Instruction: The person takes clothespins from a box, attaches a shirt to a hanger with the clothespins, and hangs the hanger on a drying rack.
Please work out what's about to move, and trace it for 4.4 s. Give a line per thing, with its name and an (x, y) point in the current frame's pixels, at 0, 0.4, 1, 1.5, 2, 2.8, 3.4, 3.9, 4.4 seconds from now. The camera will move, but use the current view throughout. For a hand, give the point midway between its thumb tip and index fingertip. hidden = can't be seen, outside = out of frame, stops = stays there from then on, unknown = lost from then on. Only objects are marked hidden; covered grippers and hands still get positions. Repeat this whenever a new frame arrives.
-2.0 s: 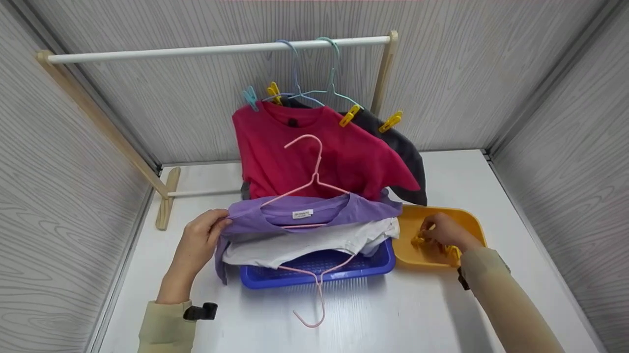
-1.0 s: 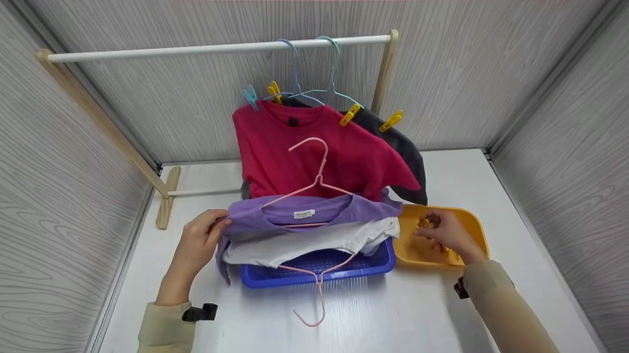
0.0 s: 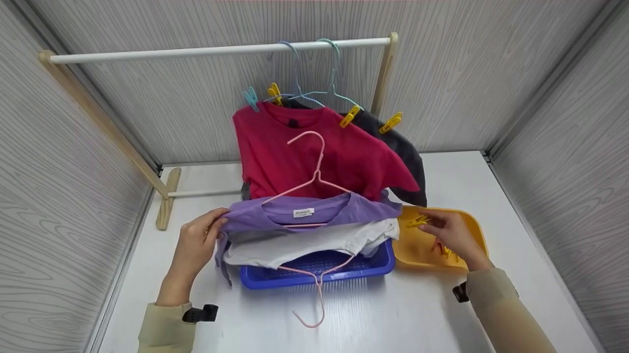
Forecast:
purple T-shirt: (310, 215) (310, 215) (310, 215) (309, 215) (307, 215) (295, 216) (320, 212) (320, 213) (326, 211)
yellow clothespin: (418, 223) (414, 222) (397, 217) (365, 215) (335, 213) (275, 215) (250, 211) (250, 215) (249, 209)
right hand: (413, 215) (411, 214) (398, 210) (366, 209) (333, 206) (273, 210) (247, 205) (245, 210) (264, 216)

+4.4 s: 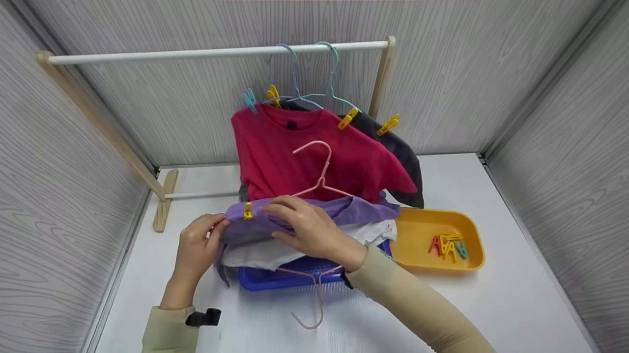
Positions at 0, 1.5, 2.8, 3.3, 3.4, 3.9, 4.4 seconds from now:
purple T-shirt: (324, 213) (309, 217) stops
right hand: (263, 218) (437, 198) (438, 217) (434, 220) (436, 219) (435, 222) (431, 224)

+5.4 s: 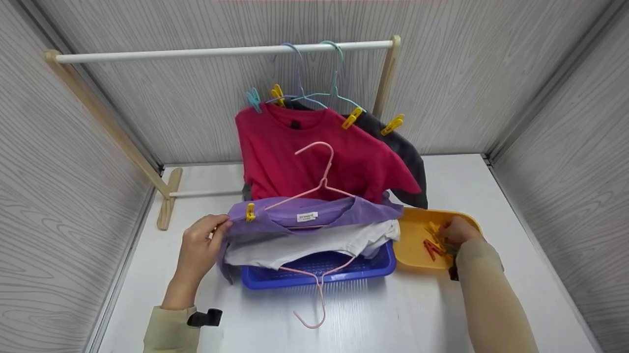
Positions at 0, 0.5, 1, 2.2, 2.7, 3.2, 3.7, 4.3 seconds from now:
yellow clothespin: hidden (441, 233) (442, 234) (443, 219) (439, 217) (428, 215) (416, 210) (396, 208)
right hand: (432, 228) (430, 228) (435, 228) (434, 217) (429, 216) (421, 209) (415, 205) (397, 202)

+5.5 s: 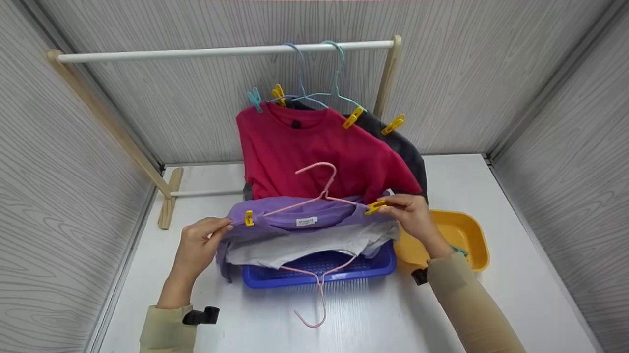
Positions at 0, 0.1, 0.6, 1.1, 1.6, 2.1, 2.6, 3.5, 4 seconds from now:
purple T-shirt: (310, 220) (310, 220) (310, 219) (310, 219) (310, 219) (307, 216) (301, 204) (293, 183) (293, 175)
pink wire hanger: (324, 196) (324, 194) (324, 196) (324, 196) (323, 200) (312, 189) (299, 165) (284, 111) (285, 99)
yellow clothespin: (249, 218) (248, 217) (249, 218) (249, 218) (248, 221) (239, 211) (227, 192) (213, 142) (212, 126)
yellow clothespin: (375, 207) (374, 206) (376, 206) (376, 207) (376, 210) (374, 200) (370, 177) (358, 135) (355, 125)
left hand: (229, 220) (229, 220) (229, 221) (230, 221) (228, 221) (221, 212) (210, 194) (194, 149) (190, 133)
right hand: (375, 200) (375, 201) (381, 206) (384, 208) (384, 210) (386, 201) (387, 179) (380, 145) (378, 137)

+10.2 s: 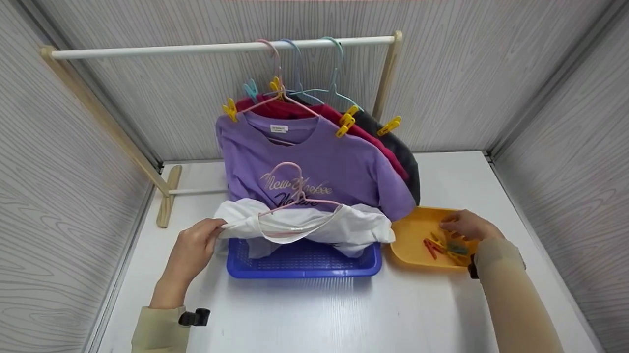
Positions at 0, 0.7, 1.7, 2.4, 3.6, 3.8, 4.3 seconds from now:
yellow clothespin: (438, 238) (437, 235) (436, 241) (436, 239) (431, 225) (426, 221) (406, 216)
right hand: (435, 221) (427, 234) (435, 238) (434, 230) (431, 218) (428, 214) (408, 209)

